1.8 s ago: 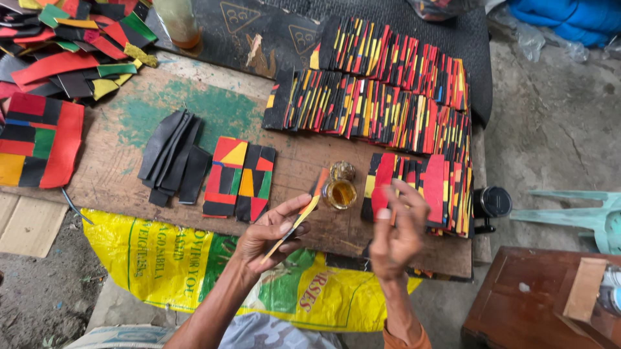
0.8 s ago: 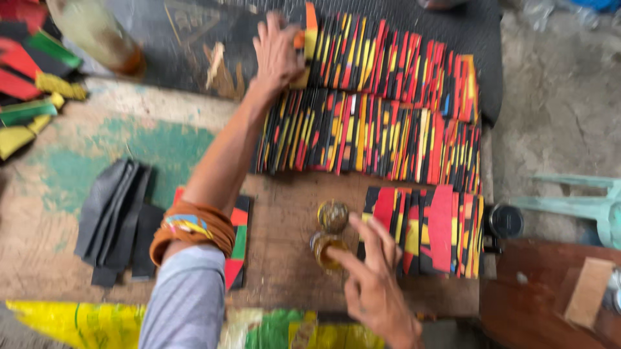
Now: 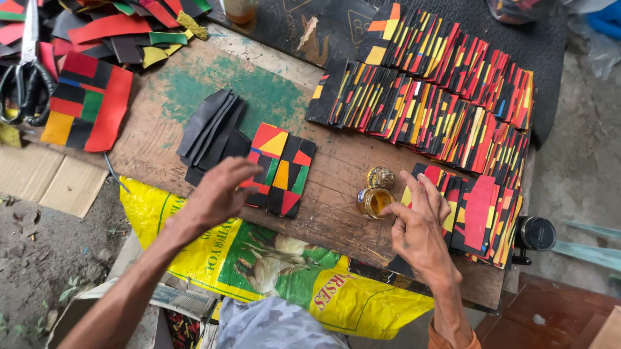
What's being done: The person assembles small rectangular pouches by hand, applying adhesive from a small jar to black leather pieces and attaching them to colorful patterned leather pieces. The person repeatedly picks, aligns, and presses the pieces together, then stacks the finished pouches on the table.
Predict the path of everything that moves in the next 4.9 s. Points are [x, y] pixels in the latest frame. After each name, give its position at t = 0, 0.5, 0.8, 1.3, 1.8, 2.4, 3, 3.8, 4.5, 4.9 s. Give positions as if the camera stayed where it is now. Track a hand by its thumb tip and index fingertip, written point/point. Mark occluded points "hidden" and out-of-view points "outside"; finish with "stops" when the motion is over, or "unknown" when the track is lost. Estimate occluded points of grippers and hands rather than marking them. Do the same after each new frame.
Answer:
black leather strip: [201, 121] [201, 121] [201, 121] [203, 114] [163, 127] [355, 279] [348, 280] [347, 267] [341, 237] [342, 232]
left hand: [253, 190]/[259, 170] [224, 191]/[223, 171] [206, 183]/[203, 164] [197, 139]/[187, 125] [150, 122]/[117, 101] [356, 267]/[360, 235] [356, 275]/[362, 231] [354, 263]/[360, 219] [345, 258]/[348, 204] [345, 248]/[345, 195]
right hand: [400, 226]/[386, 216] [397, 228]/[381, 217] [399, 226]/[385, 217] [395, 226]/[381, 214] [399, 233]/[385, 218] [376, 250]/[387, 222] [376, 251]/[376, 229] [364, 272]/[366, 247] [360, 255]/[360, 225] [359, 266]/[356, 233]

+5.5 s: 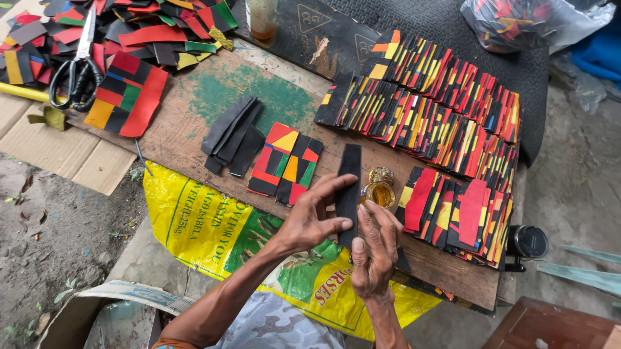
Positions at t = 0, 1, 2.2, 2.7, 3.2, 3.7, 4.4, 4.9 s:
black leather strip: [347, 197] [339, 179] [378, 62] [390, 58] [388, 51] stops
patchwork leather piece with red and yellow end: [273, 159] [273, 159] [273, 159] [273, 159] [273, 159] [275, 157] [251, 125] [349, 255]
left hand: [351, 227]/[353, 179] [348, 212]/[338, 161] [367, 92]/[378, 59] [381, 75]/[392, 52] [350, 65]/[359, 41] [259, 196]/[269, 176] [251, 128]/[247, 113] [357, 241]/[361, 212]
right hand: [359, 240]/[359, 210] [357, 242]/[359, 223] [395, 221]/[394, 202] [398, 233]/[384, 214] [396, 227]/[384, 210] [394, 219]/[380, 208] [409, 214]/[399, 202] [380, 229]/[388, 208]

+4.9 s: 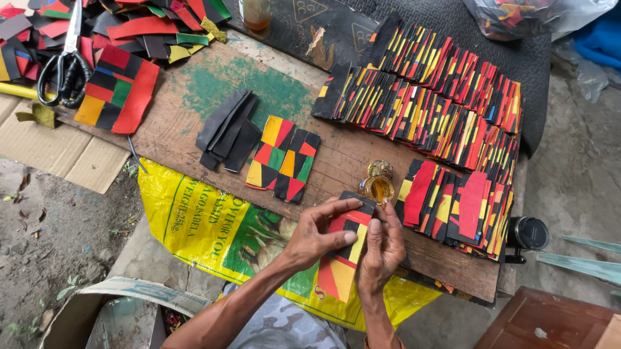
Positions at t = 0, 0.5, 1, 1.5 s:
patchwork leather piece with red and yellow end: [344, 247] [343, 245] [342, 237] [344, 234]
left hand: [352, 233]/[357, 205] [353, 241]/[357, 203] [351, 231]/[352, 194] [353, 229]/[352, 191]
right hand: [376, 221]/[384, 200] [374, 222]/[378, 203] [369, 232]/[367, 214] [368, 233]/[369, 210]

